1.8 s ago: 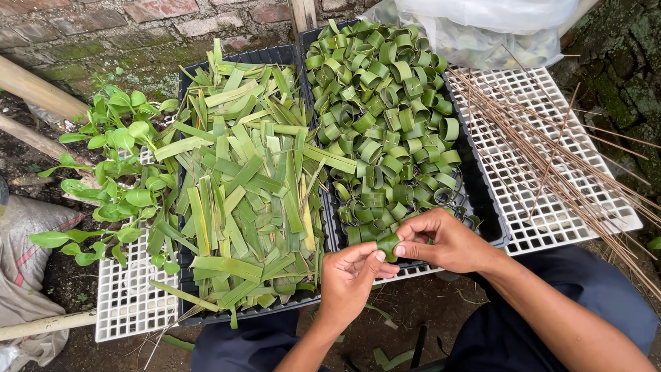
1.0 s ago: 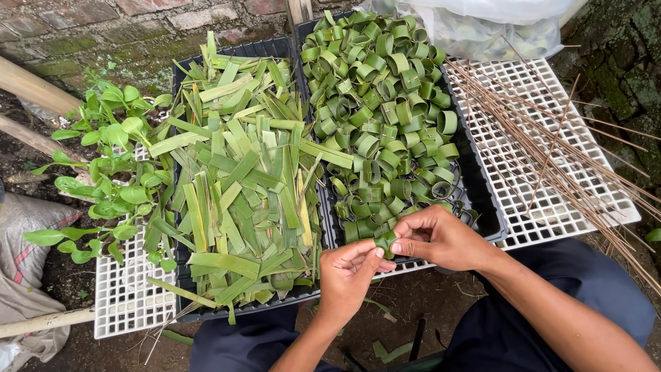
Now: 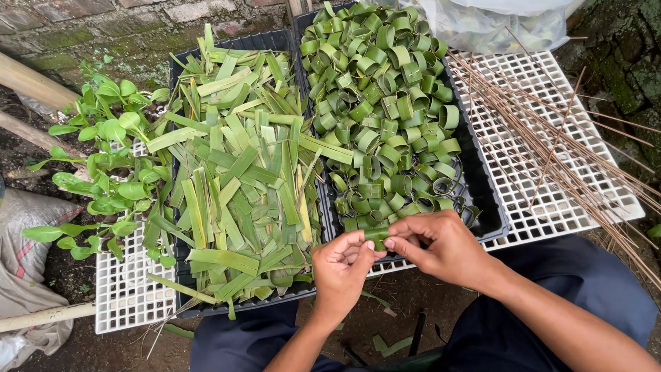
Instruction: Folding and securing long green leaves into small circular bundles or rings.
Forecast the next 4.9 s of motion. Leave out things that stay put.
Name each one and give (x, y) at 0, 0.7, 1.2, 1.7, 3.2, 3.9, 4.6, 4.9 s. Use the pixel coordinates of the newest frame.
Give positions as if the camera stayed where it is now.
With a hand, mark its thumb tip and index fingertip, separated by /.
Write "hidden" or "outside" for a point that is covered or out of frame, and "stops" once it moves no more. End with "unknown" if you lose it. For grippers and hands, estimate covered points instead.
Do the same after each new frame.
rolled green leaf ring: (377, 239) (379, 244) (375, 232) (337, 214) (364, 219) (359, 223) stops
left hand: (374, 243)/(377, 235) (378, 250)/(380, 242) (371, 239)/(374, 231) (334, 226)/(330, 215) (359, 233)/(364, 232) (355, 237)/(357, 231) stops
right hand: (384, 247)/(380, 238) (384, 250)/(388, 258) (387, 237)/(382, 229) (460, 167)/(449, 171) (537, 145)/(528, 133) (525, 154)/(515, 164) (544, 119)/(533, 123) (534, 132)/(524, 118)

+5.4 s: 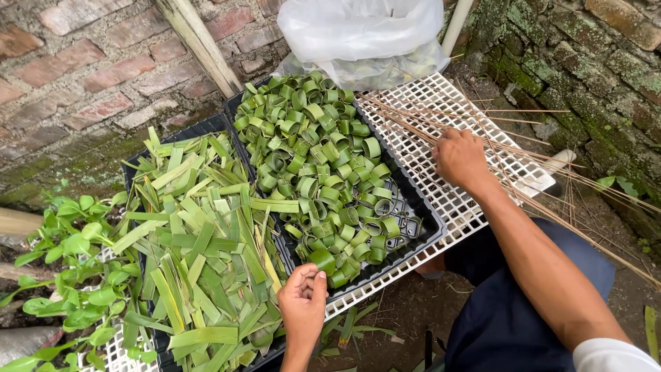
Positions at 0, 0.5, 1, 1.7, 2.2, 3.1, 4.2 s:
rolled green leaf ring: (322, 259) (323, 259) (325, 259) (290, 261) (319, 268) (323, 255) (321, 273)
thin brown stick: hidden hidden (482, 159) (356, 243) (366, 243) (390, 197) (374, 213)
left hand: (323, 276)/(325, 271) (324, 275)/(326, 271) (326, 274)/(328, 270) (289, 267)/(290, 257) (317, 273)/(324, 271) (327, 274)/(318, 258) (312, 269)/(312, 262)
right hand: (437, 158)/(440, 159) (440, 147)/(441, 161) (436, 142)/(429, 144) (375, 236)/(369, 240) (371, 237)/(369, 238) (348, 242)/(337, 228) (336, 289)/(333, 294)

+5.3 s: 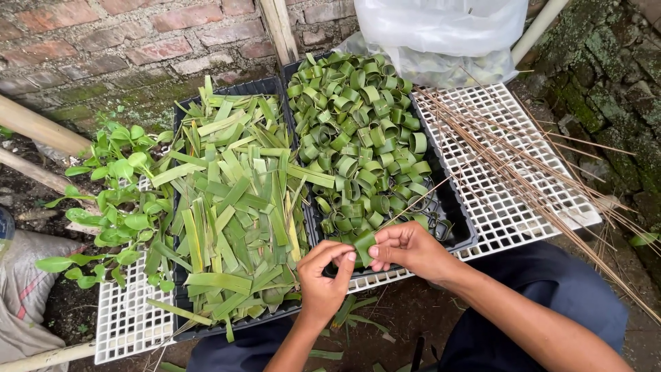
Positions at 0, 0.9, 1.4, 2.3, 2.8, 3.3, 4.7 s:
rolled green leaf ring: (365, 249) (355, 230) (333, 228) (347, 237) (350, 237) stops
thin brown stick: (426, 195) (417, 201) (419, 200) (406, 237) hidden hidden hidden
left hand: (353, 253)/(356, 248) (355, 239)/(352, 228) (332, 236)/(331, 226) (346, 245)/(346, 232) (350, 246)/(349, 232) (350, 246)/(349, 232) (346, 250)/(350, 241)
right hand: (371, 256)/(362, 251) (362, 232)/(359, 236) (374, 238)/(372, 234) (366, 243)/(360, 242) stops

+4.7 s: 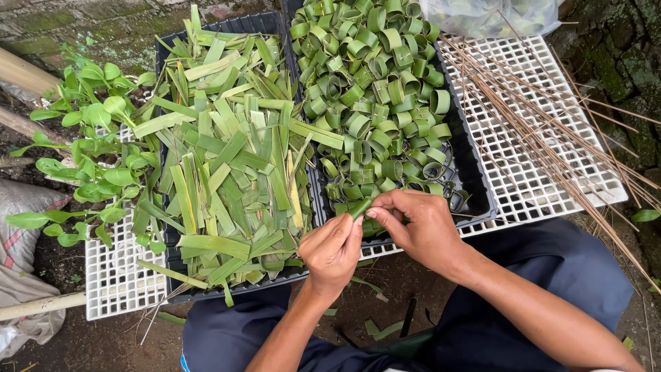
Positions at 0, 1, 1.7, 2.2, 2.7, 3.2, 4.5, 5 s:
rolled green leaf ring: (359, 209) (361, 203) (366, 209) (366, 221) (369, 226) (373, 231) (370, 221) (367, 216)
left hand: (354, 219)/(359, 209) (354, 217)/(357, 201) (360, 219)/(363, 205) (360, 229)/(368, 220) (364, 236)/(372, 226) (370, 240)/(376, 230) (364, 229)/(371, 221) (365, 226)/(368, 212)
right hand: (374, 210)/(372, 210) (372, 208)/(369, 210) (372, 213)/(374, 218) (370, 223)/(371, 229) (370, 226)/(371, 231) (374, 229)/(373, 234) (378, 220)/(375, 221) (378, 219)/(378, 220)

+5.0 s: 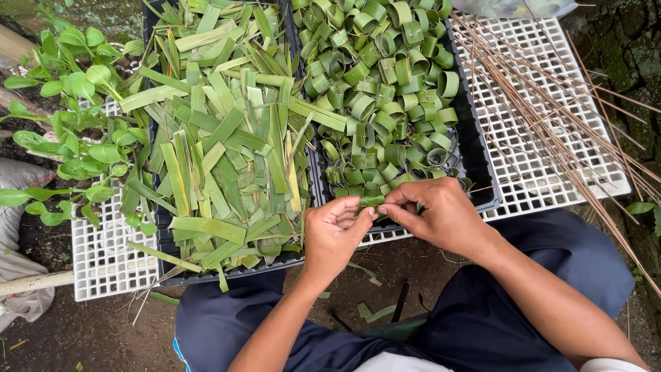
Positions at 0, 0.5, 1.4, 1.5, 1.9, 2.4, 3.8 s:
rolled green leaf ring: (372, 204) (371, 203) (313, 194) (323, 214) (332, 231) (348, 244) (339, 202)
thin brown stick: (434, 196) (435, 198) (439, 209) (445, 197) (441, 202) (440, 201) (405, 204)
left hand: (369, 213)/(372, 199) (369, 210)/(373, 197) (312, 194)/(317, 193) (323, 218)/(327, 216) (332, 236)/(336, 235) (346, 248)/(353, 248) (338, 206)/(342, 200)
right hand: (384, 206)/(384, 208) (388, 206)/(386, 207) (411, 223)/(391, 220) (418, 201)/(403, 206) (404, 206)/(406, 219) (401, 209)/(399, 223) (404, 202)/(406, 209)

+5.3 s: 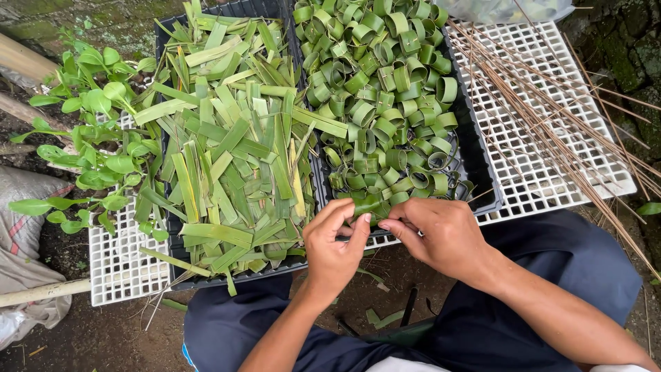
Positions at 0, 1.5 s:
rolled green leaf ring: (369, 208) (382, 218)
left hand: (364, 216)/(369, 205) (377, 235)/(383, 220)

